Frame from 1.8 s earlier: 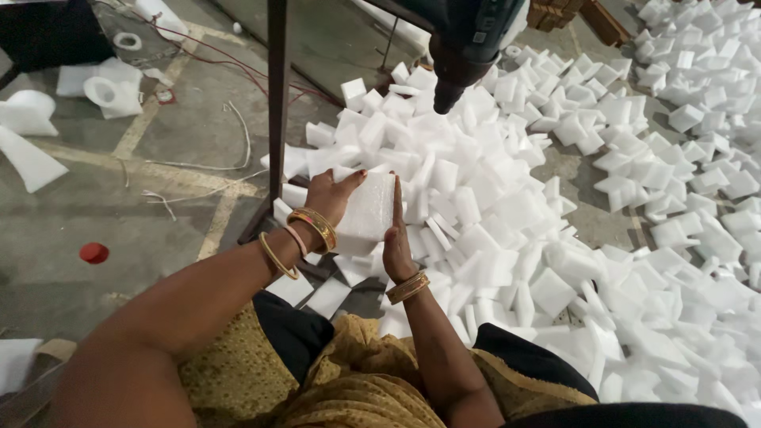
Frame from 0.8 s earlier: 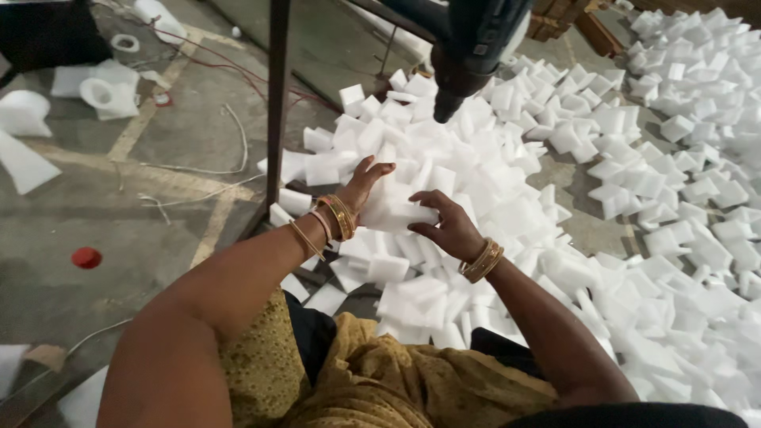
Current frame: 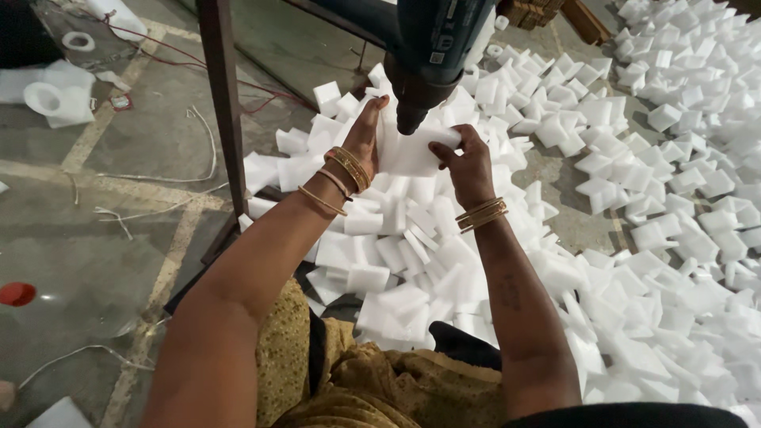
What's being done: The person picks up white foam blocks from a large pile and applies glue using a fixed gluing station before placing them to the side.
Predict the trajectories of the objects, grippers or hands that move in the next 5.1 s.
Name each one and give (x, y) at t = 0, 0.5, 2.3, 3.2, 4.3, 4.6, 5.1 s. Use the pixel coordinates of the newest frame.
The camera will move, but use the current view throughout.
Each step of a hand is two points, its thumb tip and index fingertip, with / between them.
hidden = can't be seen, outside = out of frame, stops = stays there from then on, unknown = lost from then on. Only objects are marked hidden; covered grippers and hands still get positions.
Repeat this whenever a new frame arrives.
white foam block with attached slab: (410, 147) (375, 211) hidden hidden hidden hidden hidden
left hand: (386, 95)/(403, 99) (354, 168)/(375, 194) (334, 218)/(329, 210) (327, 218)/(322, 204) (353, 219)/(359, 202) (353, 224)/(358, 205) (350, 226)/(353, 207)
right hand: (431, 144)/(441, 137) (386, 210)/(395, 200) (515, 298)/(519, 285) (474, 305)/(482, 295) (524, 371)/(538, 369) outside (511, 381)/(516, 389)

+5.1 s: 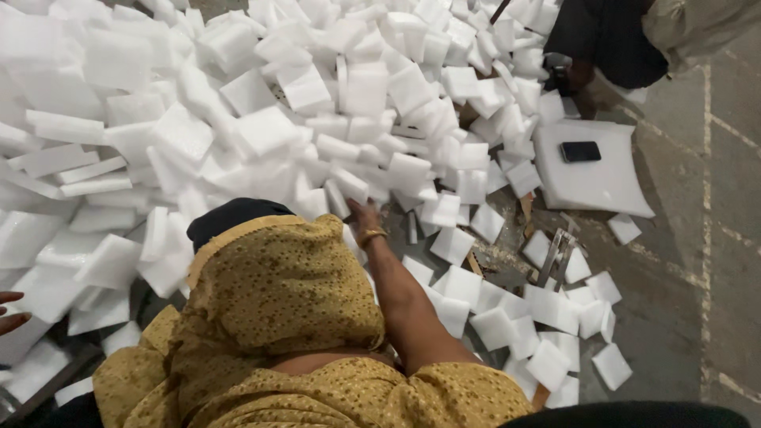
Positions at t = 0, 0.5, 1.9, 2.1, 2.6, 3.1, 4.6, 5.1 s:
thick white foam block: hidden hidden hidden hidden (95, 333) (50, 313) (42, 359) (32, 377)
left hand: (61, 295)/(39, 273) (57, 312)/(36, 293) (66, 311)/(50, 293) (80, 330)/(66, 312) (78, 372)/(65, 348) outside outside outside
right hand: (349, 197)/(360, 193) (312, 180)/(314, 165) (416, 178)/(422, 163) (423, 176)/(430, 160) (403, 131)/(407, 121) (6, 312)/outside (203, 238)/(200, 227) (231, 325)/(186, 307)

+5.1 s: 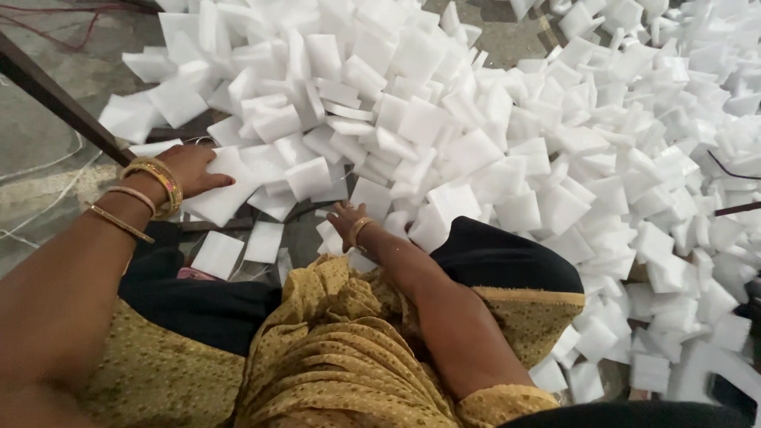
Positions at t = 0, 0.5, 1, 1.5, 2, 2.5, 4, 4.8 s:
thick white foam block: (224, 187) (230, 182) (225, 188) (206, 189) (217, 153) (192, 158) (262, 174) (265, 160)
flat white foam slab: hidden hidden (377, 205) (361, 192) (301, 124) (249, 147) (288, 169) (289, 151)
left hand: (233, 184)/(209, 168) (239, 181)/(217, 164) (230, 185)/(210, 169) (218, 187)/(196, 174) (228, 131)/(216, 148) (194, 171)/(191, 136) (224, 154)/(244, 159) (229, 138)/(250, 141)
right hand: (345, 254)/(329, 218) (348, 251)/(329, 226) (376, 209)/(383, 191) (358, 182)/(365, 168) (315, 135)/(334, 116) (260, 151)/(261, 146) (290, 162)/(279, 137) (301, 146)/(286, 121)

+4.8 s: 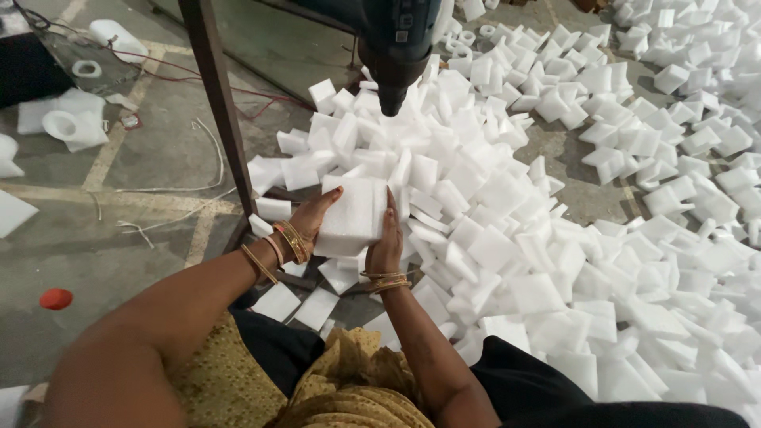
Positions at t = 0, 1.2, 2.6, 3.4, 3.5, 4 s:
thick white foam block: (348, 215) (358, 145) (312, 181) (368, 176) (372, 155) (379, 158)
flat white foam slab: (379, 212) (395, 143) (333, 204) (399, 180) (406, 162) (399, 158)
left hand: (340, 189)/(351, 196) (341, 115)/(354, 120) (272, 164)/(280, 175) (356, 135)/(362, 142) (361, 117)/(365, 119) (369, 121)/(384, 131)
right hand: (391, 210)/(385, 189) (425, 130)/(393, 116) (321, 225)/(326, 204) (401, 180)/(406, 165) (411, 163)/(416, 148) (403, 158)/(407, 145)

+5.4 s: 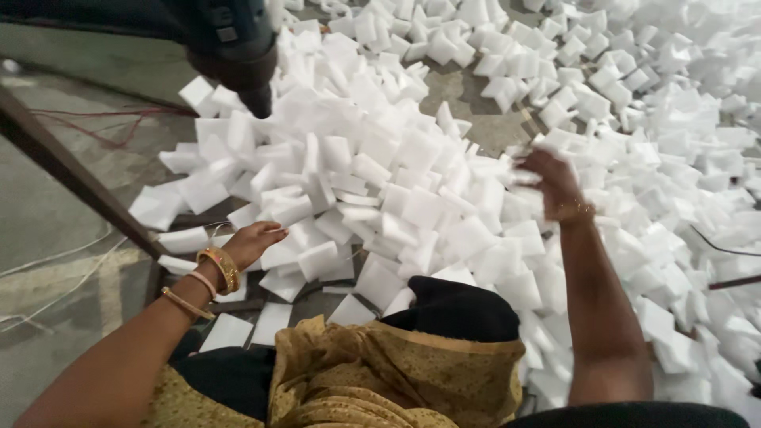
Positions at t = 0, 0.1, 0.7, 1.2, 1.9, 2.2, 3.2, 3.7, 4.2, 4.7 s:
white foam corner piece: hidden hidden hidden (423, 206) (415, 197) (453, 182) hidden hidden hidden hidden
left hand: (285, 233)/(280, 228) (285, 237)/(280, 232) (291, 243)/(282, 237) (270, 262)/(260, 247) (235, 274)/(225, 255) (242, 271)/(236, 252) (260, 271)/(257, 250) (296, 325)/(302, 293) (304, 304)/(310, 284) (327, 303)/(336, 283)
right hand: (545, 200)/(533, 151) (498, 274)/(482, 241) (506, 303)/(505, 303) (450, 238)/(445, 219) (405, 225)/(402, 210) (457, 204)/(471, 198) (428, 206)/(445, 209) (434, 177)/(436, 155) (372, 185)/(371, 164) (422, 209)/(405, 186)

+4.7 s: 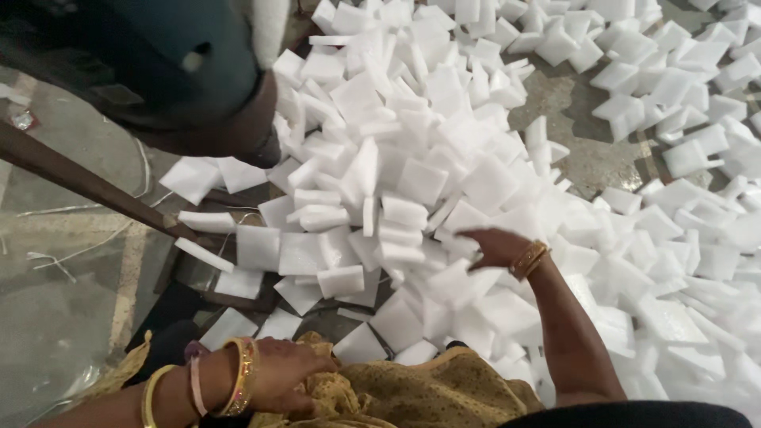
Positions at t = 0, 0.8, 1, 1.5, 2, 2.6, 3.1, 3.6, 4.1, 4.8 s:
white foam corner piece: hidden hidden hidden (411, 93) (411, 93) (456, 166) hidden hidden hidden hidden
white foam corner piece: hidden hidden hidden hidden hidden (361, 121) (361, 121) (397, 136) (466, 149) hidden
left hand: (309, 409)/(333, 369) (334, 370)/(343, 339) (337, 374)/(349, 338) (334, 368)/(351, 332) (329, 348)/(331, 323) (335, 355)/(350, 322) (328, 348)/(326, 329) (342, 359)/(350, 327) (345, 357)/(352, 327) (339, 347)/(355, 325)
right hand: (471, 271)/(457, 233) (412, 172)/(404, 161) (429, 189)/(415, 180) (446, 175)/(447, 175) (380, 136)/(388, 106) (468, 207)/(477, 199) (326, 148)/(316, 133) (396, 167)/(395, 151) (484, 150)/(491, 149) (375, 138)/(375, 138)

